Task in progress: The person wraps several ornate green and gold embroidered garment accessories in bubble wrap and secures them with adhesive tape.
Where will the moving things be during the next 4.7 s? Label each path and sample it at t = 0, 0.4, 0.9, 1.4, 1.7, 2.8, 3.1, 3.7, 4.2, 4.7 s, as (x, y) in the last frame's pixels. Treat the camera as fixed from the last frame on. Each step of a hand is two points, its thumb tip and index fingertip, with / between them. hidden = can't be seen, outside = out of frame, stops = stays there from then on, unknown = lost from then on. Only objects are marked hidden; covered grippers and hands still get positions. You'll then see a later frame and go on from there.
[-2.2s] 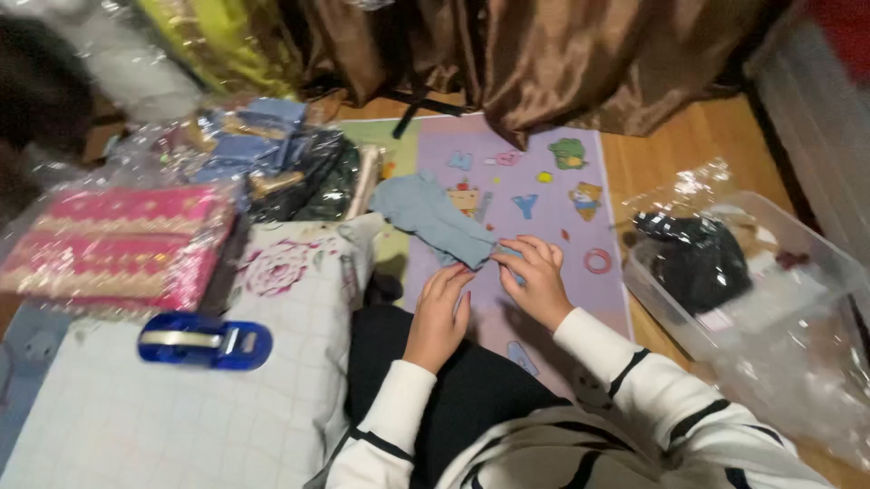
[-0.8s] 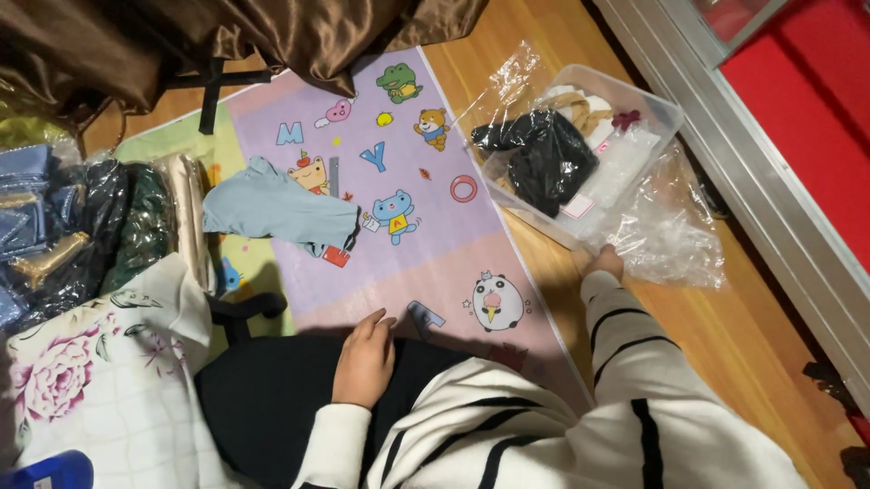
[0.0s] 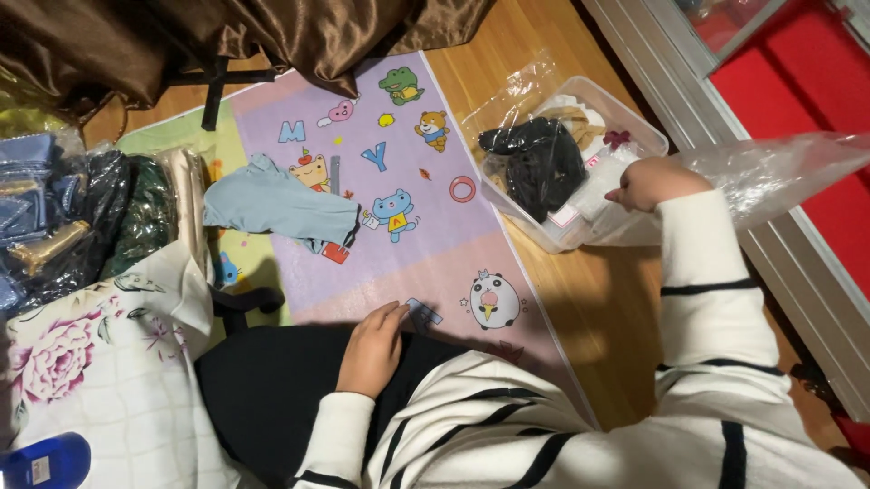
large clear plastic bag: (754, 183) (601, 262) (465, 272) (506, 277) (486, 243) (440, 248) (429, 251) (462, 213) (457, 223) (424, 240)
left hand: (397, 336)/(408, 307) (452, 310)/(430, 283) (410, 309)/(385, 284) (470, 305)/(446, 258) (432, 303)/(439, 257) (401, 284)/(404, 245) (403, 277)/(396, 243) (379, 288)/(390, 246) (379, 295)/(397, 258) (367, 285)/(391, 265)
right hand: (615, 198)/(633, 209) (498, 215)/(522, 220) (418, 389)/(426, 375) (553, 158)/(575, 159) (512, 105)/(505, 93) (497, 248)/(459, 205) (446, 251)/(438, 198) (554, 128)/(562, 98) (557, 191)/(570, 137) (493, 230)/(442, 183)

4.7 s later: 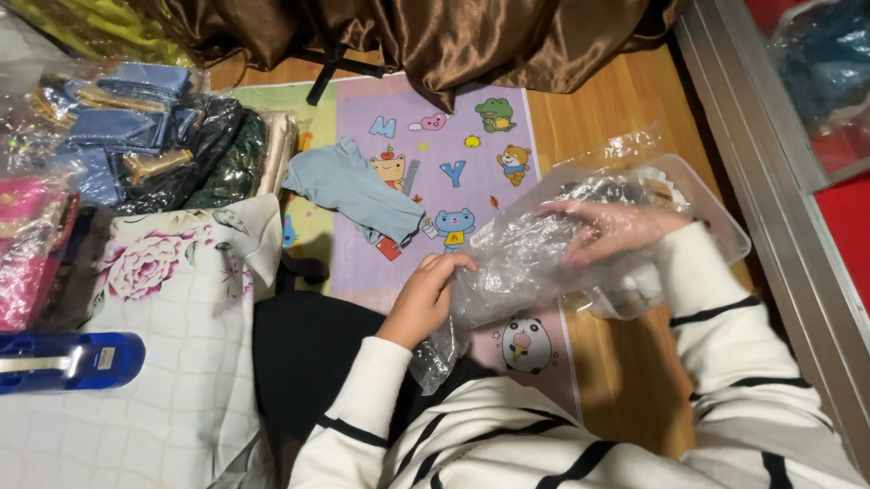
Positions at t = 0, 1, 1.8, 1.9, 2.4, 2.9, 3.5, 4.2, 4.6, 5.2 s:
large clear plastic bag: (537, 258) (470, 266) (498, 243) (469, 235) (400, 170) (326, 211) (270, 257) (43, 342) outside outside
crumpled clear plastic bag: hidden hidden (630, 185) (683, 170) (642, 195) (630, 178) (460, 247) hidden hidden hidden
left hand: (444, 281)/(475, 270) (449, 279)/(464, 269) (381, 278)/(395, 230) (364, 280)/(380, 231) (337, 287)/(336, 233) (265, 353)/(231, 282) (254, 386)/(218, 317) outside outside outside
right hand: (579, 269)/(540, 209) (466, 293)/(453, 230) (636, 207)/(630, 169) (730, 185)/(720, 163) (618, 204)/(633, 173) (591, 150)/(607, 123) (329, 127)/(300, 52) (112, 133)/(103, 137) (49, 301)/(53, 303) outside

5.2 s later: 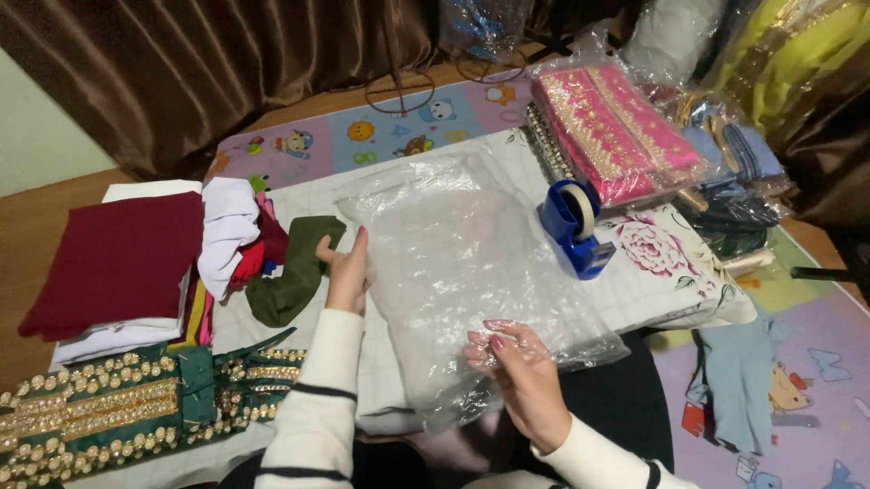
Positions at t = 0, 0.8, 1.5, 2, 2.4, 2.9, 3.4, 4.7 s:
large clear plastic bag: (469, 278) (429, 255) (420, 252) (440, 236) (432, 229) (426, 233) (411, 234) (350, 281)
green and gold embroidered belt: (27, 424) (27, 424) (27, 424) (27, 424) (27, 424) (27, 424) (27, 424) outside
left hand: (362, 232)/(327, 236) (457, 387)/(465, 373) (419, 294)/(411, 257) (404, 206)/(377, 183) (397, 201)/(366, 179) (437, 269)/(407, 242) (442, 298)/(428, 263) (136, 377)/(74, 378)
right hand: (498, 342)/(491, 324) (435, 317)/(420, 319) (448, 289)/(432, 263) (443, 286)/(448, 263) (446, 291)/(449, 267) (442, 261)/(470, 201) (442, 269)/(469, 207) (345, 414)/(328, 409)

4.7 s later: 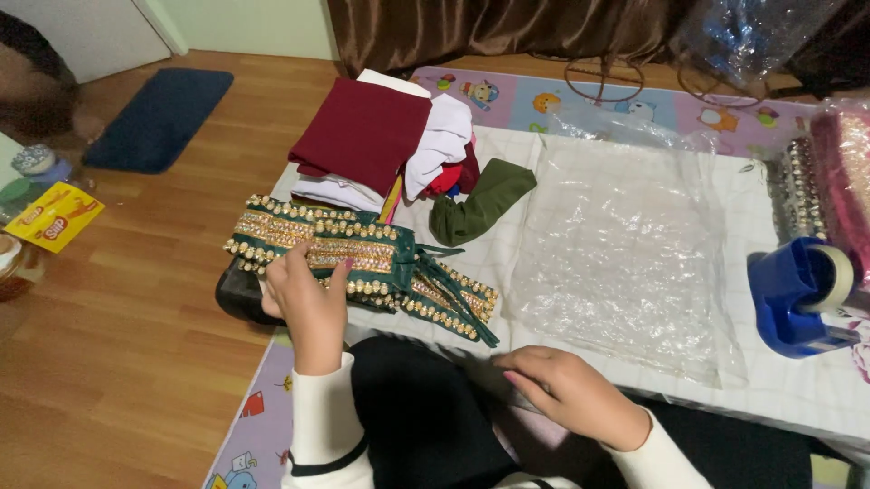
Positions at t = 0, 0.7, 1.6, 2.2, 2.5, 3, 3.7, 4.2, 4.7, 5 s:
green and gold embroidered belt: (279, 235) (292, 252) (287, 241) (301, 224) (309, 223) (310, 221) (307, 237) (313, 231) (342, 263) (350, 277)
green and gold embroidered cuff: (360, 255) (477, 248) (467, 237) (476, 249) (476, 249) (476, 249) (471, 268) (441, 275) stops
green and gold embroidered cuff: hidden (391, 268) (391, 268) (432, 364) (438, 371) (456, 345) hidden hidden hidden hidden
left hand: (349, 263)/(312, 243) (359, 247)/(343, 223) (258, 229)/(207, 236) (244, 234)/(198, 235) (248, 235)/(206, 236) (252, 232)/(208, 231) (246, 231)/(189, 211) (262, 219)/(218, 197) (282, 268)/(261, 278) (350, 294)/(330, 320)
right hand: (511, 379)/(493, 367) (492, 249)/(505, 243) (459, 263)/(453, 235) (447, 292)/(447, 282) (430, 391)/(438, 312) (444, 407)/(430, 364) (460, 235)/(449, 216) (354, 275)/(367, 197) (369, 248)/(376, 230) (372, 259)/(373, 242)

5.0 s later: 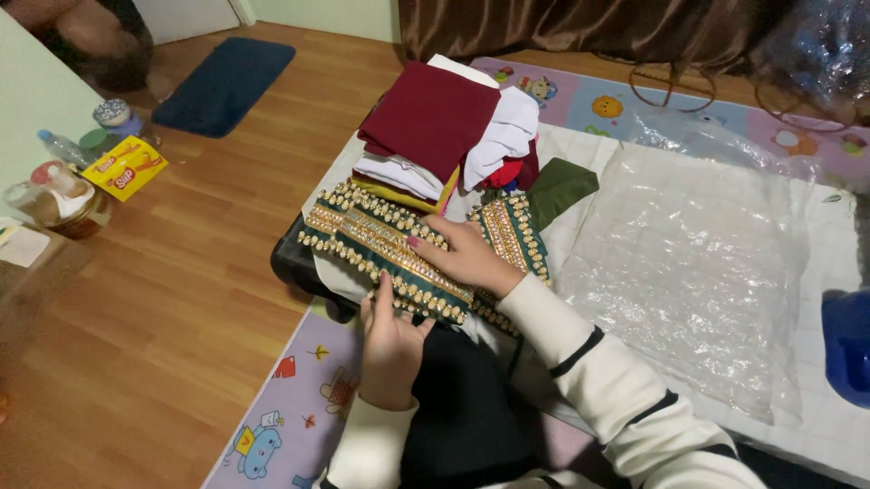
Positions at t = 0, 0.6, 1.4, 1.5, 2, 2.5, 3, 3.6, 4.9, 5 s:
large clear plastic bag: (691, 269) (691, 269) (691, 269) (693, 264) (727, 279) (712, 287) (715, 292) (719, 301) (708, 299) (700, 299)
green and gold embroidered belt: (394, 255) (450, 296) (854, 465) outside (762, 413) (665, 235) (657, 212) (678, 202) (666, 203) (662, 200)
left hand: (391, 272)/(366, 298) (445, 335)/(419, 304) (582, 368)/(598, 360) (581, 352)/(621, 326) (612, 353)/(671, 325) (658, 402)/(709, 377) (666, 431)/(697, 418) (661, 443)/(693, 432) (659, 437)/(686, 435) (655, 445)/(685, 436)
right hand: (413, 243)/(414, 227) (479, 314)/(482, 260) (727, 436)/(732, 379) (725, 460)/(713, 403) (717, 384)/(685, 374) (662, 235)/(648, 228) (645, 210)/(658, 236) (671, 219)/(660, 231) (616, 231)/(639, 204) (616, 230)/(637, 201)

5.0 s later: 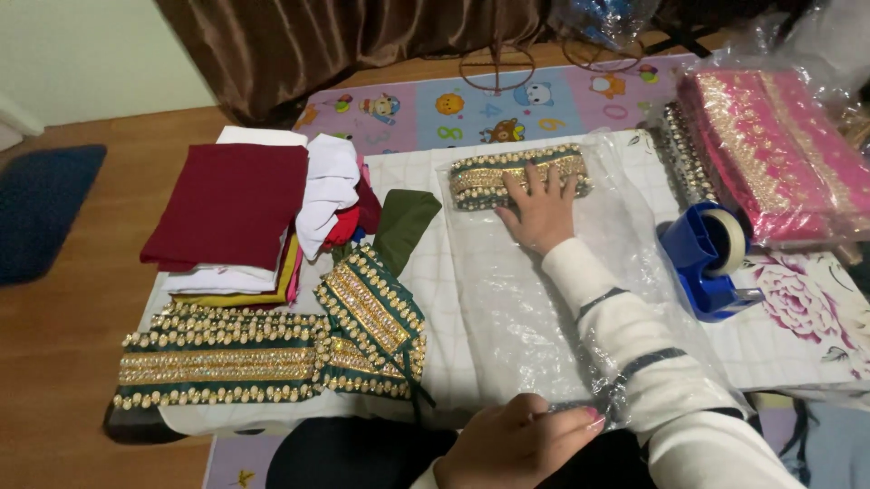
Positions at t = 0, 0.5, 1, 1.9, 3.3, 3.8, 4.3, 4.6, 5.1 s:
large clear plastic bag: (571, 278) (565, 275) (560, 292) stops
green and gold embroidered belt: (219, 367) (219, 367) (219, 367) (206, 371) (247, 346) (235, 357) (385, 357) (516, 354) (587, 368)
left hand: (573, 441)/(594, 425) (542, 430)/(555, 418) (282, 379)/(246, 378) (254, 392)/(266, 366) (232, 349)/(210, 360) (219, 367)/(163, 368) (384, 347)/(337, 299) (492, 318)/(436, 260) (514, 434)/(511, 430)
right hand: (496, 208)/(506, 173) (519, 330)/(512, 270) outside (275, 362)/(287, 331) (337, 319)/(335, 295) (337, 327)/(331, 296) (413, 364)/(415, 278) (525, 339)/(527, 274) (588, 331)/(568, 297)

